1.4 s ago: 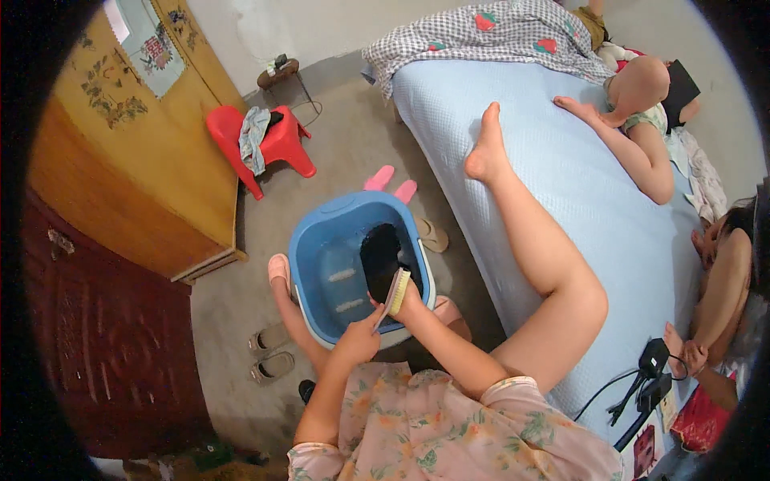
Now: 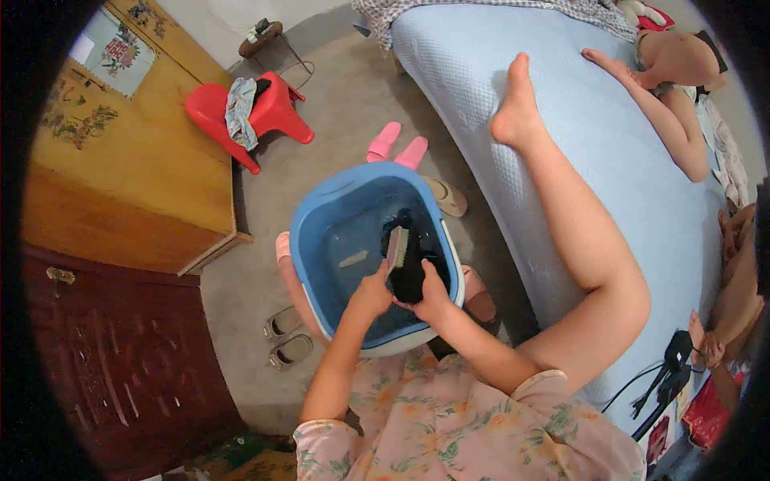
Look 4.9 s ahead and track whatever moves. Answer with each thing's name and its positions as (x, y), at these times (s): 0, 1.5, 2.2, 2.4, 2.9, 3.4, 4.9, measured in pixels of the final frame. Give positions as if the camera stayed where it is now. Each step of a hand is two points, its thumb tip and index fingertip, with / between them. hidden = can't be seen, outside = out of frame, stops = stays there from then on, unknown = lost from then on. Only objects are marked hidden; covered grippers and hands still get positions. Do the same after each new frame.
pink scrub brush: (397, 249) (392, 226) (405, 261) (411, 275) (414, 278) (393, 243) (416, 288)
black shoe: (405, 261) (405, 258) (399, 257) (394, 254) (394, 244) (400, 258) (391, 246)
left hand: (387, 293)/(386, 260) (387, 246)/(382, 245) (378, 303)/(381, 289) (383, 320)/(386, 306) (387, 325)/(387, 313) (375, 276)/(372, 271) (388, 334)/(389, 323)

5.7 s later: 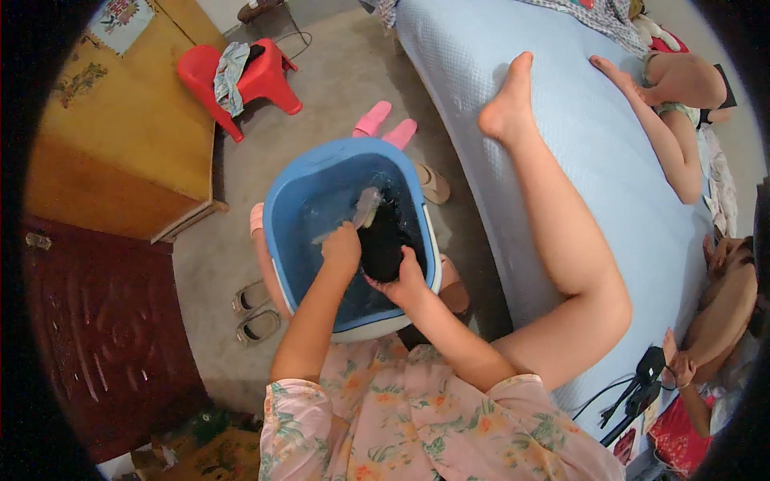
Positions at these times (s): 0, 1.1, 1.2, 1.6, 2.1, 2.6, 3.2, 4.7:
pink scrub brush: (366, 208) (381, 266) (384, 270) (387, 284) (377, 240) (366, 200) (379, 256) (362, 203)
black shoe: (383, 242) (372, 230) (371, 229) (370, 229) (381, 232) (383, 238) stops
left hand: (349, 237)/(347, 234) (355, 311)/(354, 303) (360, 316)/(358, 310) (365, 333)/(362, 324) (354, 276)/(350, 274) (352, 223)/(350, 222) (353, 296)/(354, 293) (349, 230)/(346, 231)

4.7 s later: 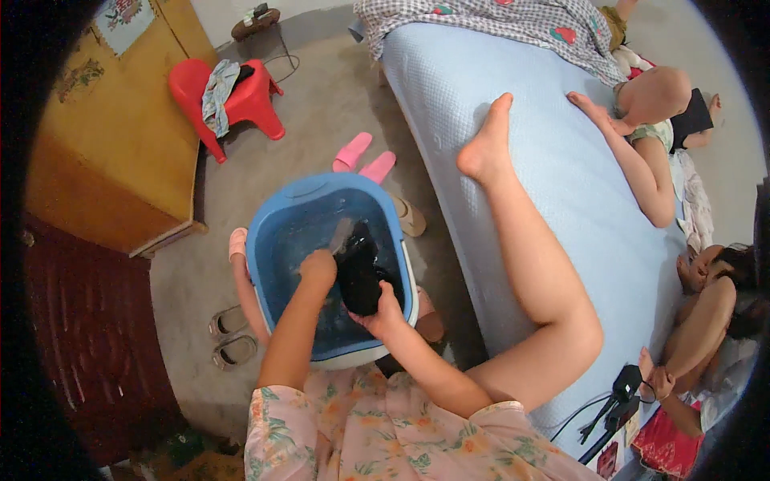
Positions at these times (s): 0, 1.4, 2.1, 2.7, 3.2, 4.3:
pink scrub brush: (340, 236) (363, 286) (338, 243) (367, 308) (353, 295) (346, 272)
black shoe: (360, 272) (350, 257) (360, 272) (362, 263) (349, 260) (353, 272)
left hand: (328, 262)/(324, 262) (333, 325)/(328, 314) (324, 279)/(324, 268) (334, 347)/(336, 341) (321, 337)/(323, 323) (314, 304)/(317, 296)

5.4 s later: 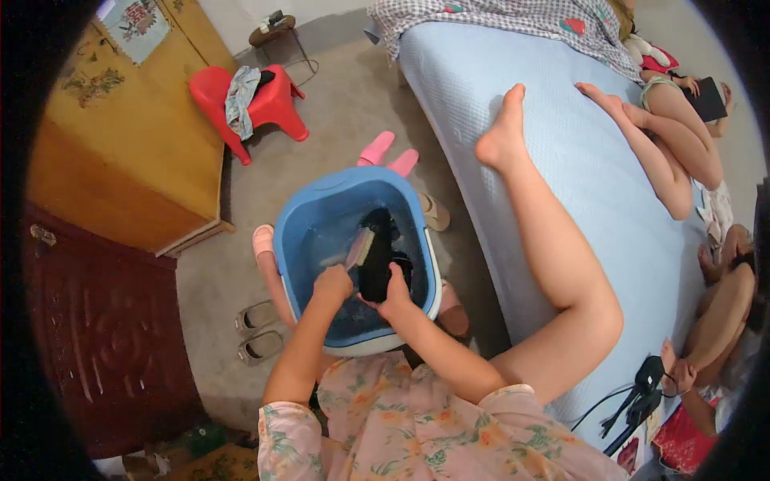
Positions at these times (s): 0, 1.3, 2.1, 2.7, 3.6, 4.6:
pink scrub brush: (360, 249) (385, 277) (368, 226) (391, 276) (372, 244) (378, 271)
left hand: (344, 281)/(340, 280) (353, 311)/(356, 293) (344, 250)/(342, 251) (359, 307)/(362, 306) (345, 271)/(342, 269) (347, 308)/(347, 311)

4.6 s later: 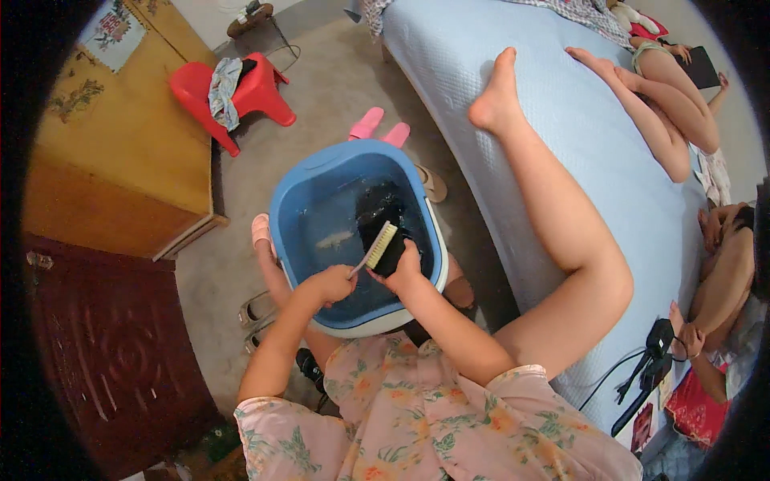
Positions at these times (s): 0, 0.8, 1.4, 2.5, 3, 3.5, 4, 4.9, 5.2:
pink scrub brush: (379, 247) (377, 245) (363, 205) (378, 256) (364, 208) (375, 229) (386, 265) (362, 204) (372, 229)
left hand: (350, 287)/(351, 291) (348, 284)/(345, 279) (341, 238)/(340, 235) (346, 296)/(343, 293) (347, 233)/(344, 236) (347, 265)/(346, 261) (354, 308)/(357, 304) (342, 235)/(339, 234) (347, 264)/(345, 261)

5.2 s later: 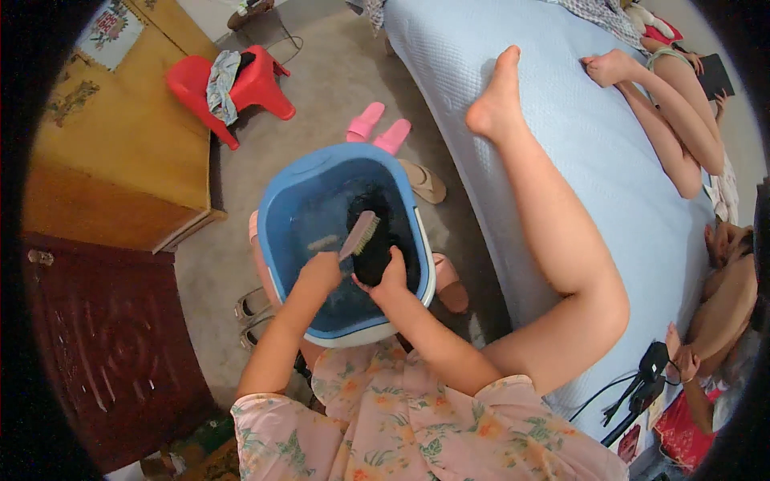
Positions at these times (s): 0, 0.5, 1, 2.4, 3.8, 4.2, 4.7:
pink scrub brush: (361, 234) (374, 272) (366, 227) (379, 254) (376, 270) (376, 252) (363, 206)
left hand: (334, 269)/(333, 266) (339, 310)/(340, 307) (340, 259)/(338, 258) (348, 289)/(344, 290) (346, 313)/(346, 311) (344, 287)/(344, 288) (339, 233)/(339, 236)

